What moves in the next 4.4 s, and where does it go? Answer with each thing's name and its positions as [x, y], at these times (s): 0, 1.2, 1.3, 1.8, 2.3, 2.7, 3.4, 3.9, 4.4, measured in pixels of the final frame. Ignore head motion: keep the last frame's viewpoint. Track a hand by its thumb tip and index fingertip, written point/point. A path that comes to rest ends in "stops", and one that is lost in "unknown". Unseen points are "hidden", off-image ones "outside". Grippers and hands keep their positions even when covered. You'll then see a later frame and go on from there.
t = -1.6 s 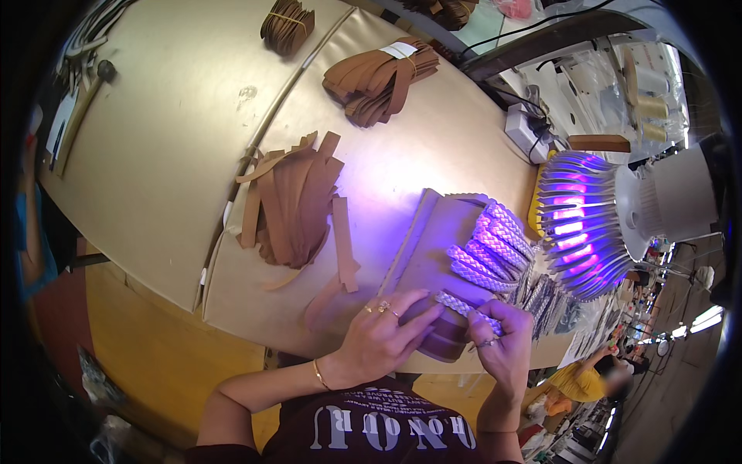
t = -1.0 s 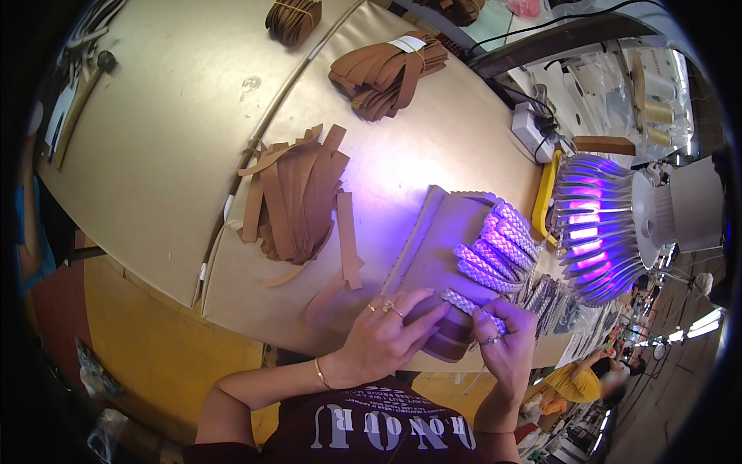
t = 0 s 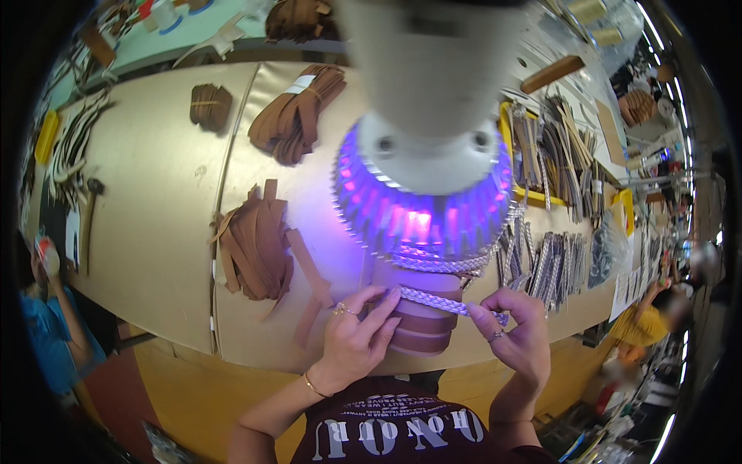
silver braided strip: [446, 305] [404, 298] [402, 296] [397, 294] [391, 295] [388, 287] [422, 296] [440, 259] [440, 259]
brown leather strip: [434, 297] [408, 303] [408, 301] [408, 299] [402, 300] [397, 293] [427, 304] hidden hidden
left hand: [392, 319]/[397, 293] [372, 324]/[370, 288] [369, 324]/[365, 288] [367, 320]/[363, 285] [363, 324]/[362, 287] [365, 318]/[367, 286] [356, 306]/[355, 276] [300, 277]/[290, 261] [315, 292]/[312, 284]
right hand: [468, 312]/[481, 316] [444, 295]/[445, 301] [444, 291]/[442, 298] [441, 283]/[434, 295] [430, 279]/[426, 291] [425, 273]/[427, 284] [473, 287]/[464, 300] [493, 255]/[500, 250] [484, 284]/[485, 285]

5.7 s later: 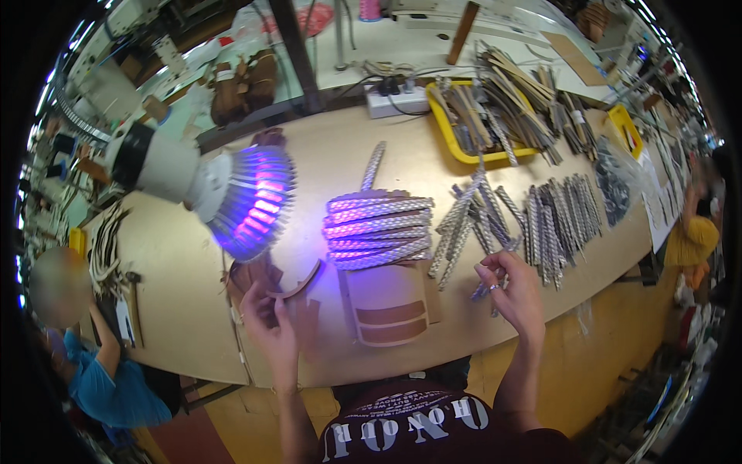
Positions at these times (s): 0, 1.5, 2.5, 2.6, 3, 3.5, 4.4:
silver braided strip: hidden hidden [445, 283] [445, 286] [423, 296] [372, 260] [402, 315]
silver braided strip: hidden hidden [446, 239] [452, 239] [484, 242] hidden hidden
left hand: [274, 300]/[265, 289] [385, 340]/[392, 320] [410, 270]/[428, 256] [406, 272]/[425, 258] [386, 292]/[404, 271] [336, 265]/[348, 230] [393, 347]/[382, 322]
right hand: [481, 269]/[488, 265] [481, 269]/[487, 253] [471, 249]/[448, 242] [469, 242]/[450, 234] [492, 266]/[499, 232] [405, 275]/[396, 248] [400, 311]/[416, 314]

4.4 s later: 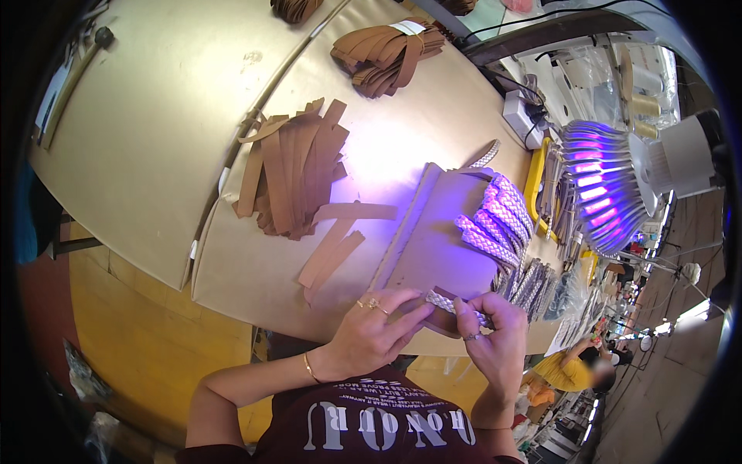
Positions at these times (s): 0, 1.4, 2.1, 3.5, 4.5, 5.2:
silver braided strip: [454, 307] [455, 304] [458, 308] [379, 283] [374, 290] [485, 249]
brown leather strip: [444, 297] [444, 297] [444, 297] [410, 298] [407, 303] [496, 261]
left hand: [410, 327]/[430, 303] [418, 331]/[432, 300] [409, 323]/[424, 293] [363, 302]/[373, 274] [357, 304]/[365, 276] [376, 291]/[380, 252]
right hand: [462, 304]/[469, 313] [454, 303]/[465, 315] [467, 312]/[482, 317] [448, 293]/[430, 299] [444, 298]/[432, 301] [528, 271]/[513, 266]

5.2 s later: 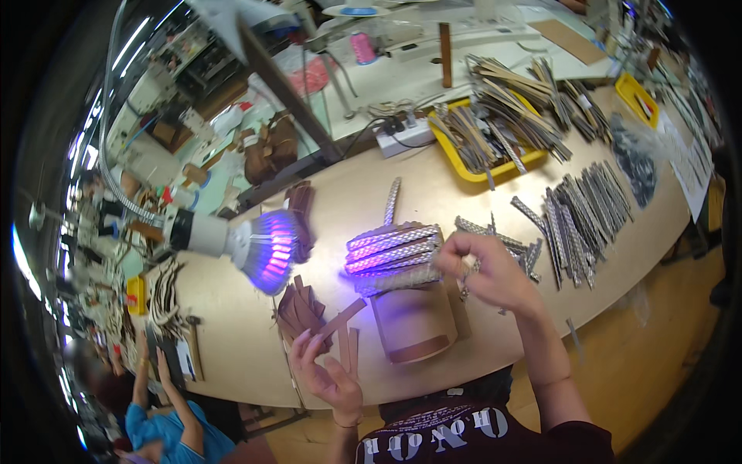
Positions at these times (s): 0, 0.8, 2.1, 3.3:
silver braided strip: hidden hidden [506, 261] [501, 282]
brown leather strip: [419, 349] [410, 356] [410, 314] [410, 314]
left hand: [327, 355]/[315, 336] [397, 362]/[386, 356] [518, 325]/[515, 285] [489, 316]/[480, 269]
right hand: [435, 263]/[440, 264] [433, 356]/[443, 338] [518, 288]/[516, 286] [502, 306]/[501, 300]

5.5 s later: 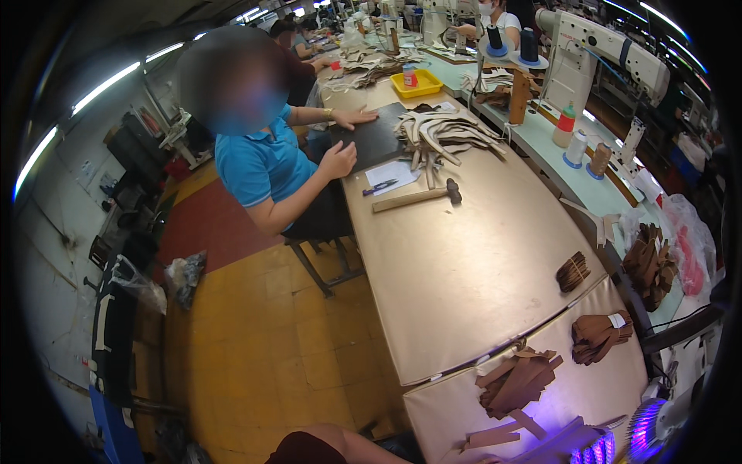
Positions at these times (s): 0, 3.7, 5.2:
left hand: outside [507, 305]/[513, 291] outside

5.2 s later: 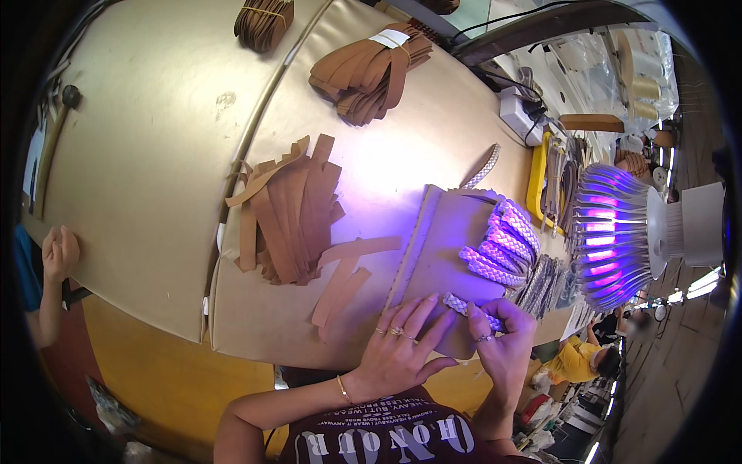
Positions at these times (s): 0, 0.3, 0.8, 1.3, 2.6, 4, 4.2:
silver braided strip: [471, 312] [473, 313] [471, 311] [474, 312] [454, 307] [441, 296] [455, 293]
left hand: [454, 361]/[445, 311] [456, 363]/[447, 313] [455, 361]/[444, 303] [449, 352]/[441, 296] [450, 368]/[449, 314] [450, 348]/[452, 307] [459, 344]/[464, 307]
right hand: [471, 308]/[478, 316] [471, 309]/[479, 317] [470, 306]/[477, 315] [480, 311]/[489, 313] [483, 310]/[476, 319] [454, 297]/[456, 296] [469, 293]/[467, 297]

